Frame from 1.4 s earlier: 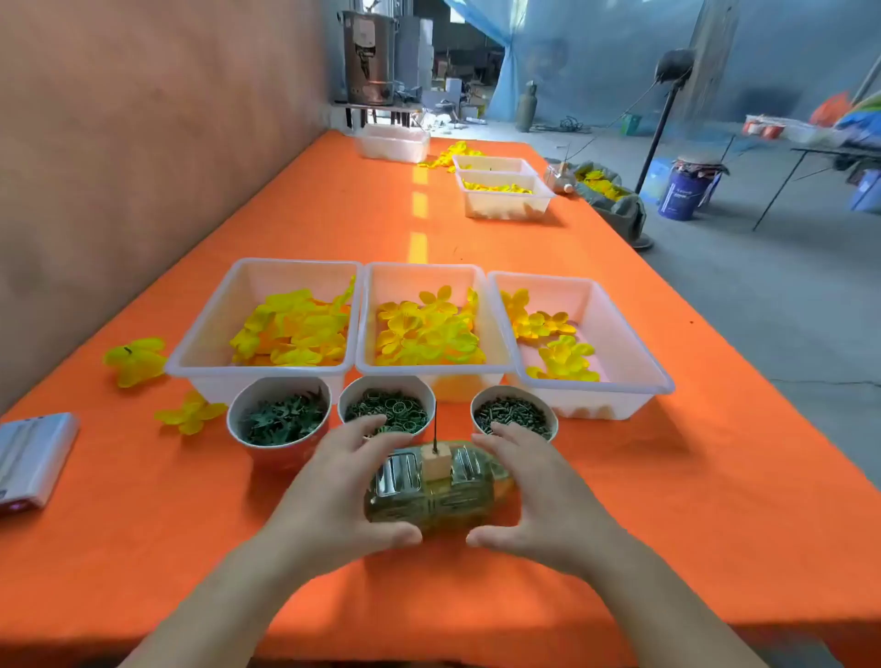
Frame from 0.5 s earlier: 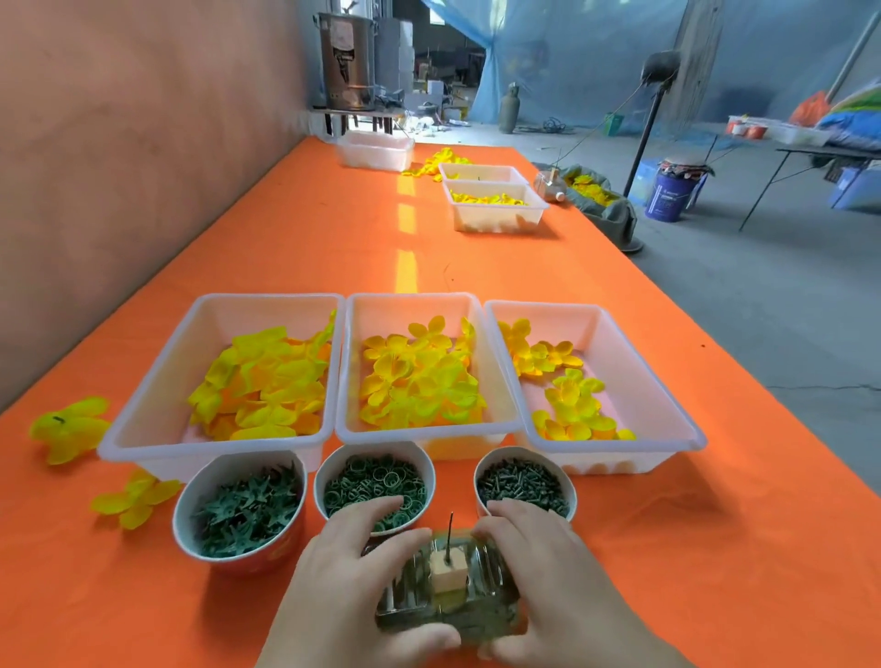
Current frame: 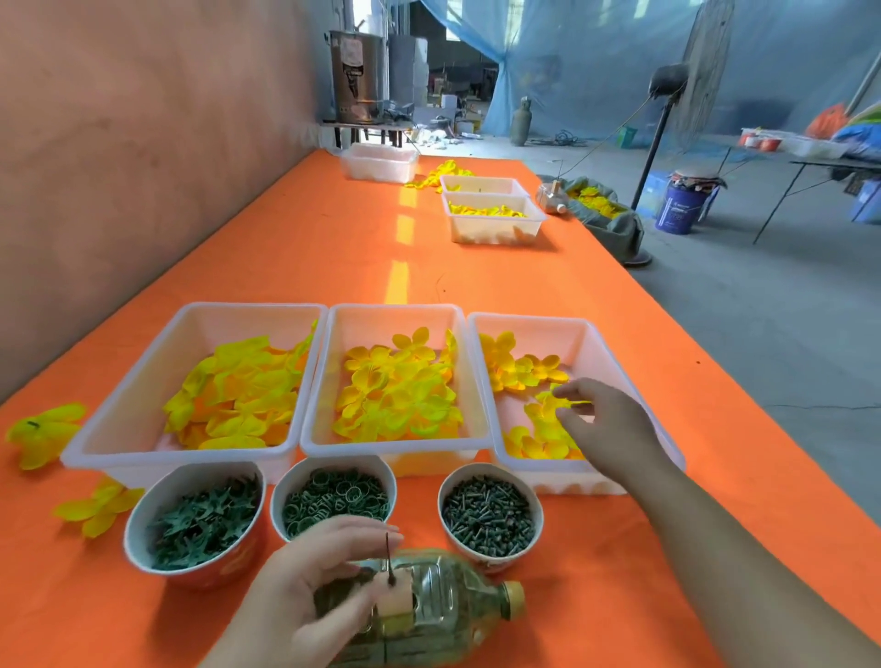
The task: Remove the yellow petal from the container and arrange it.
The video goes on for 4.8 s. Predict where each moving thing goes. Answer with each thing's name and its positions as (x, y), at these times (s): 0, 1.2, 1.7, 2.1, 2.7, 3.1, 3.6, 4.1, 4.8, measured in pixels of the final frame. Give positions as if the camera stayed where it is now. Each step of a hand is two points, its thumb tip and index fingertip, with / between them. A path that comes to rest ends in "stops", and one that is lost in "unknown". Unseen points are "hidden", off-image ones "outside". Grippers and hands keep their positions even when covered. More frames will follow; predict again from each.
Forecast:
yellow fabric flower petal: hidden hidden (530, 413) (532, 381) (415, 391) (399, 392) (393, 418) (405, 412) (381, 415)
left hand: (375, 586)/(402, 548) (411, 469)/(401, 460) (410, 443)/(392, 439) (412, 407)/(401, 394) (432, 383)/(425, 376) (399, 394)/(397, 367) (409, 405)/(413, 405) (392, 417)/(416, 401) (394, 396)/(405, 401)
right hand: (556, 413)/(548, 396) (567, 418)/(560, 423) (527, 408)/(528, 404) (544, 365)/(542, 365) (418, 368)/(408, 358) (408, 382)/(419, 384) (416, 397)/(428, 395) (410, 386)/(427, 383) (405, 394)/(414, 406)

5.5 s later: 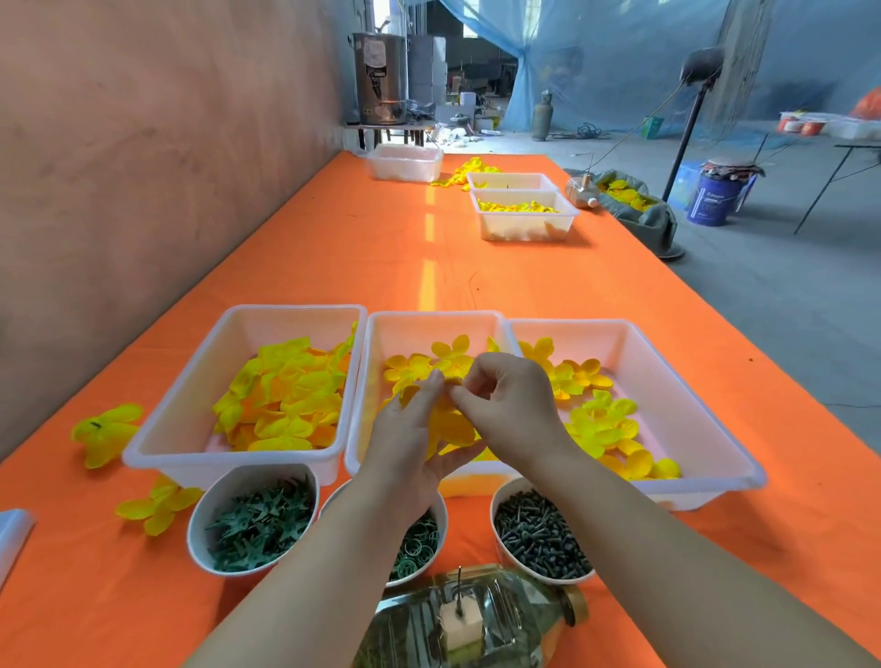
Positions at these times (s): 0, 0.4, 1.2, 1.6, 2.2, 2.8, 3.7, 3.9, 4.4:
yellow fabric flower petal: (447, 421) (452, 421) (456, 414) (457, 437) (471, 436) (463, 433) (458, 440) (456, 436) (459, 443)
left hand: (448, 373)/(468, 383) (430, 386)/(438, 407) (443, 355)/(466, 381) (443, 408)/(462, 410) (465, 434)/(465, 417) (449, 402)/(454, 402) (450, 399)/(456, 407) (449, 395)/(455, 400) (447, 372)/(453, 399)
right hand: (448, 387)/(468, 401) (456, 382)/(467, 385) (448, 359)/(435, 391) (442, 396)/(452, 402) (439, 405)/(458, 406) (451, 395)/(443, 387) (448, 404)/(448, 401) (444, 400)/(456, 390) (450, 382)/(473, 412)

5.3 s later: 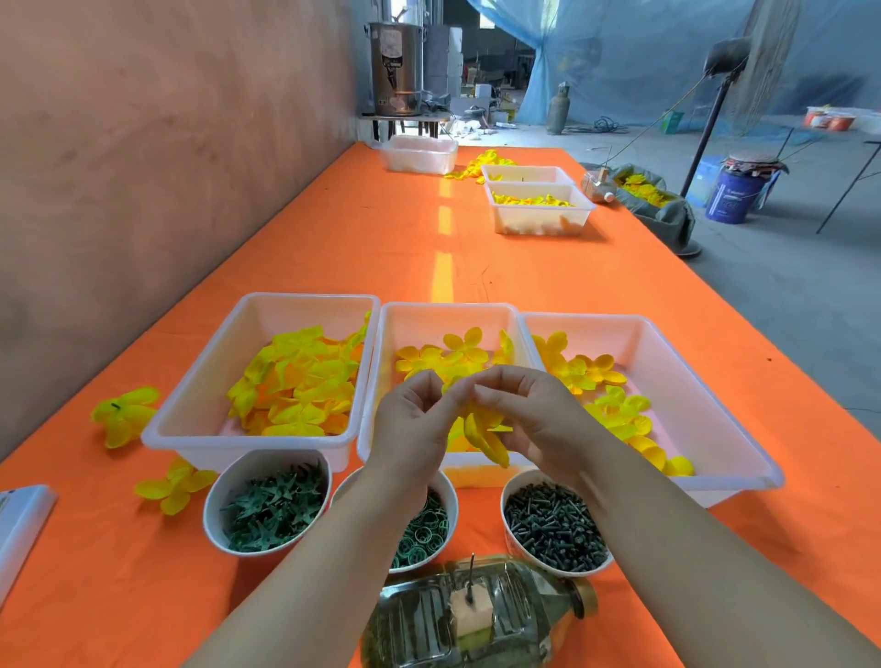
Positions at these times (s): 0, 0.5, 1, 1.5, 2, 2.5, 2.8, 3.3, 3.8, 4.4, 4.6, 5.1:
yellow fabric flower petal: (480, 426) (476, 423) (478, 426) (481, 411) (485, 423) (488, 424) (491, 429) (495, 452) (469, 423) (462, 435) (471, 441) (461, 433)
left hand: (469, 378)/(440, 411) (470, 389)/(475, 390) (466, 392)/(449, 410) (460, 382)/(471, 391) (462, 409)/(468, 409) (476, 397)/(485, 401) (490, 416)/(486, 420) (501, 427)/(472, 435) (456, 393)/(443, 412) (449, 409)/(444, 396) (454, 404)/(480, 412) (458, 400)/(459, 406)
right hand: (466, 392)/(460, 393) (469, 382)/(470, 383) (459, 389)/(467, 383) (482, 373)/(479, 378) (465, 401)/(480, 388) (482, 383)/(477, 389) (488, 382)/(492, 407) (476, 403)/(490, 407) (481, 414)/(482, 413) (470, 434)/(494, 434) (471, 438)/(516, 423) (458, 448)/(468, 411)

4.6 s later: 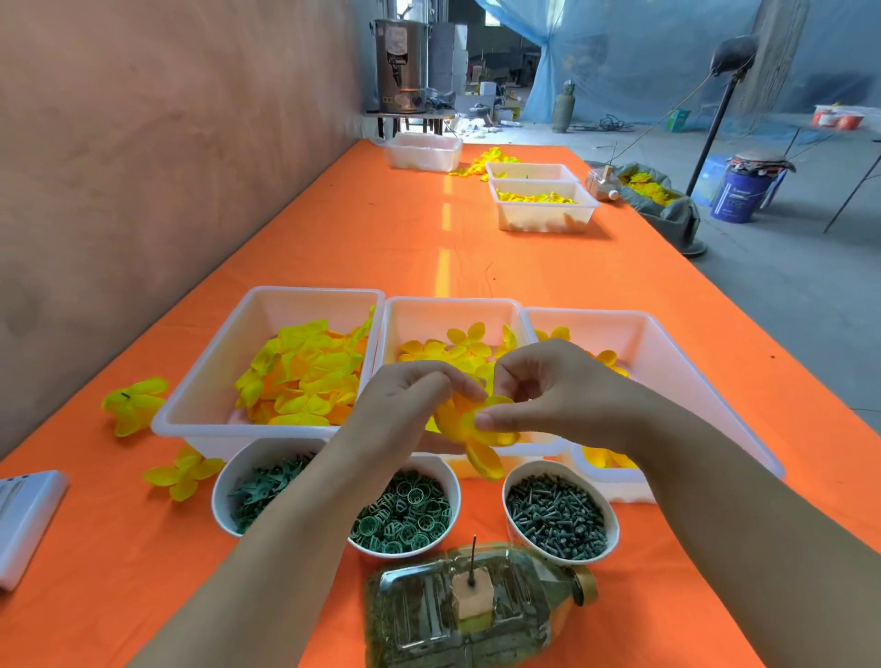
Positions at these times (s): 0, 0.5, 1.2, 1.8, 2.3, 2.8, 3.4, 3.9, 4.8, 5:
yellow fabric flower petal: (474, 428) (464, 420) (457, 423) (457, 411) (406, 388) (471, 404) (490, 406) (495, 420) (497, 382) (487, 381)
yellow fabric flower petal: hidden hidden hidden hidden (505, 386) (602, 406) hidden hidden hidden hidden
left hand: (457, 392)/(483, 400) (461, 389)/(462, 394) (460, 410)/(459, 393) (457, 406)/(446, 366) (410, 384)/(406, 368) (467, 380)/(469, 384) (469, 387)/(481, 391) (454, 358)/(506, 400) (471, 385)/(473, 352) (469, 387)/(467, 363)
right hand: (473, 425)/(518, 411) (461, 435)/(471, 399) (480, 414)/(471, 414) (477, 423)/(467, 403) (515, 378)/(521, 385) (617, 379)/(617, 390) (579, 340)/(574, 331) (479, 399)/(478, 393) (520, 358)/(524, 358) (520, 373)/(518, 371)

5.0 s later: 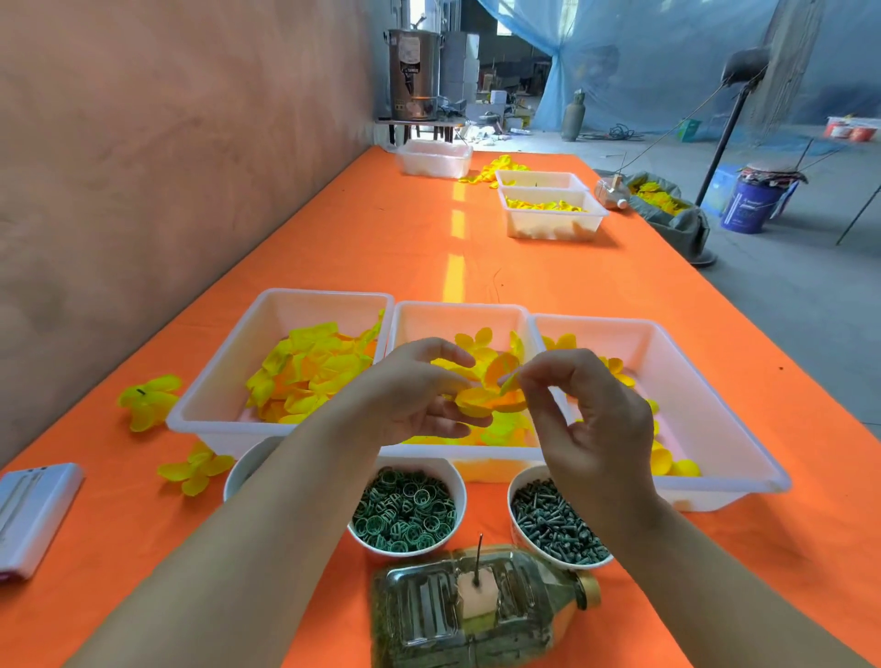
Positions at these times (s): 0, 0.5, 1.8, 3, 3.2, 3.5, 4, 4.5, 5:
yellow fabric flower petal: (496, 384) (536, 375) (514, 402) (627, 378) (650, 372) (647, 420) hidden hidden hidden
yellow fabric flower petal: hidden (438, 362) (418, 367) (447, 419) (447, 419) (447, 419) hidden hidden hidden
large yellow fabric flower petal: hidden hidden hidden hidden hidden hidden hidden (449, 342) (438, 357)
left hand: (478, 390)/(476, 367) (421, 366)/(414, 341) (423, 362)/(412, 368) (455, 369)/(461, 357) (397, 389)/(406, 376) (350, 397)/(361, 385) (413, 382)/(424, 363) (417, 366)/(404, 345) (429, 363)/(412, 358)
right hand: (528, 377)/(527, 375) (567, 342)/(570, 333) (539, 395)/(531, 389) (634, 381)/(635, 377) (639, 387)/(639, 373) (683, 422)/(659, 418) (459, 353)/(477, 349) (469, 344)/(472, 341) (458, 354)/(470, 352)

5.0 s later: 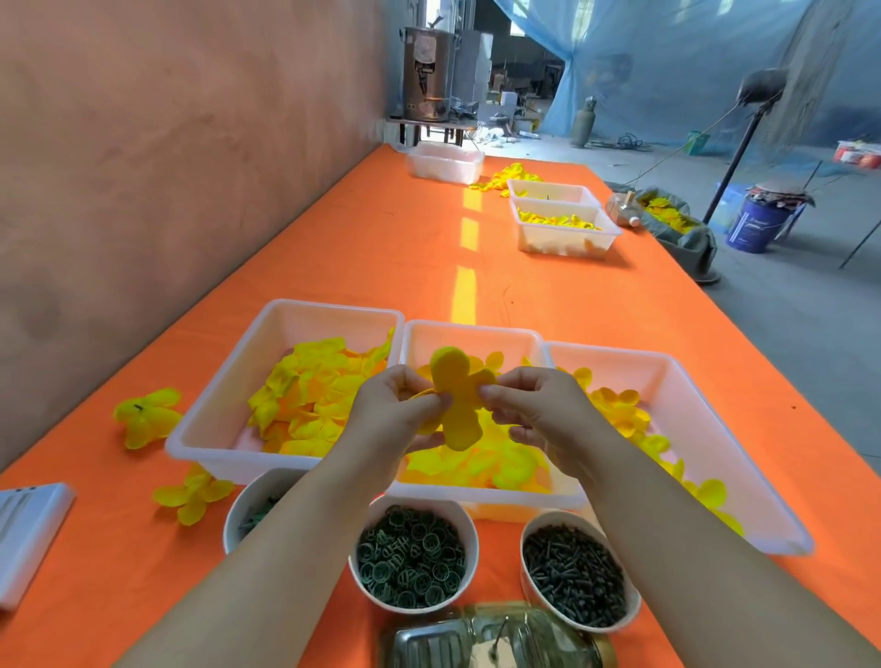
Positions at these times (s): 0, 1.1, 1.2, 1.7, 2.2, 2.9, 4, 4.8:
large yellow fabric flower petal: (456, 397) (467, 488) (465, 461) (465, 462) (458, 457) (470, 467) (433, 449) (470, 439)
left hand: (446, 402)/(429, 396) (459, 455)/(481, 461) (458, 437)/(479, 444) (461, 448)/(471, 442) (449, 437)/(458, 431) (435, 447)/(461, 446) (403, 409)/(423, 411) (449, 436)/(462, 434)
right hand: (477, 394)/(490, 393) (473, 443)/(472, 447) (465, 429)/(471, 428) (472, 429)/(484, 446) (467, 429)/(472, 414) (475, 427)/(464, 435) (515, 409)/(537, 382) (470, 397)/(470, 405)

